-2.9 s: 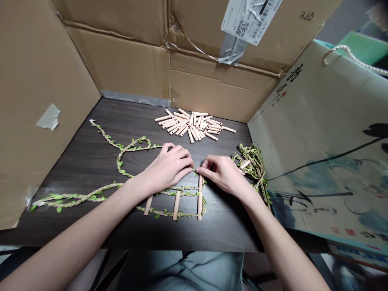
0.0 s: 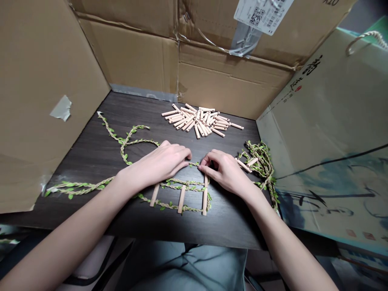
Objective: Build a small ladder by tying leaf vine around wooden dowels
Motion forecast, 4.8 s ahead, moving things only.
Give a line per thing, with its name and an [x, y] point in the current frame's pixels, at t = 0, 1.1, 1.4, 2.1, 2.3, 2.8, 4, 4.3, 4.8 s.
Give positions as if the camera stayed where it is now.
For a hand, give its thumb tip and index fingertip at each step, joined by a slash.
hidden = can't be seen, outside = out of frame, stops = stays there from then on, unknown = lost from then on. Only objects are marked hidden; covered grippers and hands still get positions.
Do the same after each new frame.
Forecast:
left hand: [189, 163]/[188, 163] [189, 164]/[185, 167] [188, 163]/[185, 167] [189, 162]/[187, 166] [190, 163]/[186, 168] [189, 157]/[190, 159] [190, 155]/[189, 157] [194, 160]/[195, 161] [194, 159]/[195, 156]
right hand: [200, 167]/[203, 169] [202, 172]/[206, 169] [199, 167]/[202, 163] [193, 167]/[196, 169] [192, 167]/[194, 167] [194, 165]/[196, 169] [194, 160]/[194, 164] [193, 159]/[192, 161] [193, 162]/[189, 163]

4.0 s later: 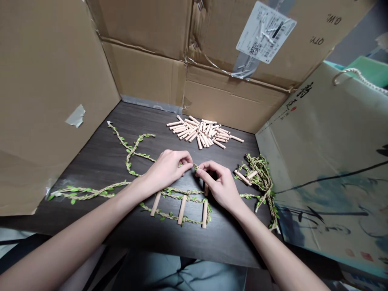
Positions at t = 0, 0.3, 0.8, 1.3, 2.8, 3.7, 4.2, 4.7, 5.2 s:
leaf vine tied to one wooden dowel: [192, 168] [190, 168] [192, 168] [193, 165] [194, 166] [170, 173] [166, 172] [167, 171] [171, 169]
left hand: [193, 165]/[192, 167] [196, 170]/[198, 172] [197, 170]/[198, 166] [196, 169]/[196, 166] [201, 165]/[198, 170] [153, 136]/[144, 132] [142, 104]/[138, 106] [134, 146]/[123, 147] [142, 142]/[138, 144]

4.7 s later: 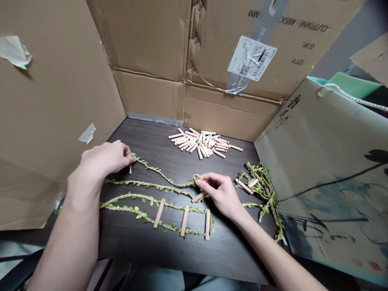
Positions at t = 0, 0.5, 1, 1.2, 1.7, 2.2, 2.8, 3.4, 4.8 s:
leaf vine tied to one wooden dowel: [170, 182] [174, 180] [184, 183] [184, 181] [188, 186] [194, 180] [197, 180] [198, 179] [195, 176]
left hand: [139, 159]/[128, 159] [146, 154]/[143, 156] [185, 166]/[192, 169] [173, 168]/[184, 166] [193, 184]/[191, 185] [196, 176]/[194, 185] [200, 179]/[193, 190] [199, 176]/[197, 181] [196, 173]/[196, 176]

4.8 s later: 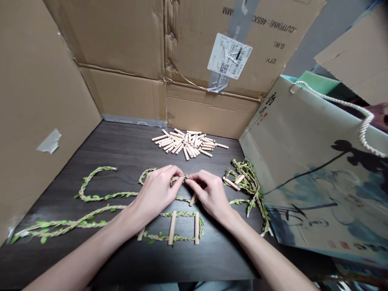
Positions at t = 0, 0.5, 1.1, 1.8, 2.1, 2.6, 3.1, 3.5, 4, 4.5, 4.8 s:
leaf vine tied to one wooden dowel: [181, 180] [180, 181] [180, 179] [180, 180] [178, 181] [175, 189] [175, 189] [174, 191] [173, 191] [167, 187] [166, 187]
left hand: [181, 177]/[182, 180] [183, 178]/[183, 181] [184, 177]/[187, 174] [181, 177]/[181, 179] [181, 173]/[184, 173] [185, 181]/[181, 184] [183, 183]/[184, 182] [185, 180]/[183, 184] [182, 179]/[179, 183] [161, 157]/[160, 158] [149, 150]/[147, 150]
right hand: [187, 181]/[186, 184] [186, 180]/[185, 183] [185, 181]/[183, 183] [184, 181]/[182, 182] [183, 182]/[182, 183] [182, 185]/[180, 185] [183, 184]/[181, 184] [183, 185]/[180, 185] stops

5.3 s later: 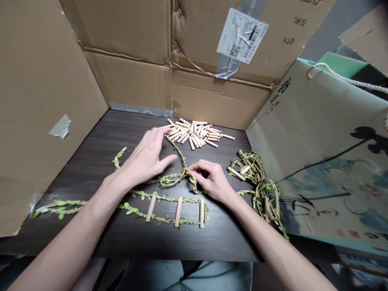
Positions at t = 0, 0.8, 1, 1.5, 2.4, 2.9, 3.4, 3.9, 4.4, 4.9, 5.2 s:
leaf vine tied to one wooden dowel: [175, 175] [178, 174] [177, 172] [172, 168] [180, 171] [180, 171] [181, 172] [181, 169] [182, 171] [183, 173] [183, 174]
left hand: [175, 154]/[174, 134] [166, 149]/[169, 150] [158, 146]/[161, 147] [140, 138]/[143, 141] [182, 161]/[177, 170] [188, 162]/[172, 166] [189, 162]/[167, 163] [184, 160]/[188, 162] [186, 166]/[185, 169] [190, 165]/[185, 169] [190, 165]/[187, 167]
right hand: [189, 172]/[188, 175] [189, 172]/[188, 175] [190, 172]/[189, 175] [189, 173]/[189, 175] [189, 170]/[188, 172] [189, 171]/[186, 171] [190, 169]/[184, 168] [187, 170]/[186, 173] [190, 169]/[185, 174] [190, 167]/[184, 171] [191, 167]/[184, 169]

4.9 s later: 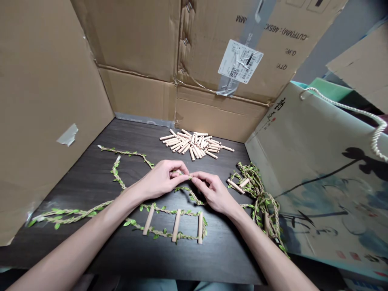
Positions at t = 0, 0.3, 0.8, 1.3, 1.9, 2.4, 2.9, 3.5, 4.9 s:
tangled leaf vine with dowel: [269, 221] [269, 221] [269, 221] [269, 221] [269, 221] [269, 221] [269, 221] [269, 221] [300, 160]
left hand: [191, 177]/[186, 180] [191, 176]/[187, 179] [188, 175]/[189, 179] [187, 178]/[186, 182] [186, 176]/[182, 182] [183, 190]/[179, 190] [182, 197]/[185, 193] [199, 206]/[193, 180] [193, 191]/[190, 190]
right hand: [191, 179]/[184, 182] [192, 178]/[184, 180] [191, 180]/[184, 182] [191, 181]/[184, 182] [190, 180]/[186, 185] [202, 184]/[201, 175] [201, 183]/[203, 179] [279, 268]/[292, 264] [277, 168]/[273, 171]

